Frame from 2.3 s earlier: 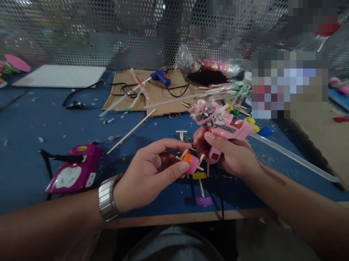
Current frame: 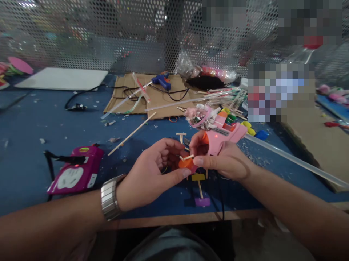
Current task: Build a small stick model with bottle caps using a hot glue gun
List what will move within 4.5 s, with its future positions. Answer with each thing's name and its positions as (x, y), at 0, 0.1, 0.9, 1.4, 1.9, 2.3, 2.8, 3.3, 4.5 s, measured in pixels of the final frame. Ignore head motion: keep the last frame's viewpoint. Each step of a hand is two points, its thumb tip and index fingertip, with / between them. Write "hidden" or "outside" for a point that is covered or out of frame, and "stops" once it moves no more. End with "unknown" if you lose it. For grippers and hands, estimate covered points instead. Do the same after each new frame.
pink hot glue gun: (221, 136) (221, 136) (224, 134) (225, 130) (225, 127) (220, 136) (221, 136) (223, 135) (224, 129)
orange and pink bottle cap wheel with stick axle: (187, 165) (187, 165) (187, 165) (186, 166) (185, 164) (188, 166) (187, 167) (181, 159) (175, 155)
short wooden stick piece: (188, 157) (189, 158) (191, 158) (193, 152) (193, 149) (188, 157) (190, 160) (193, 152) (193, 152)
left hand: (196, 171)/(185, 154) (197, 175)/(185, 156) (197, 173)/(187, 162) (193, 171)/(187, 159) (189, 167)/(183, 154) (195, 172)/(182, 155) (193, 171)/(185, 159) (181, 156)/(179, 150) (174, 151)/(173, 145)
right hand: (189, 165)/(193, 151) (187, 167)/(193, 153) (189, 156)/(196, 150) (192, 148)/(197, 143) (193, 148)/(196, 140) (190, 161)/(192, 154) (191, 160)/(193, 153) (190, 157)/(190, 150) (192, 148)/(199, 142)

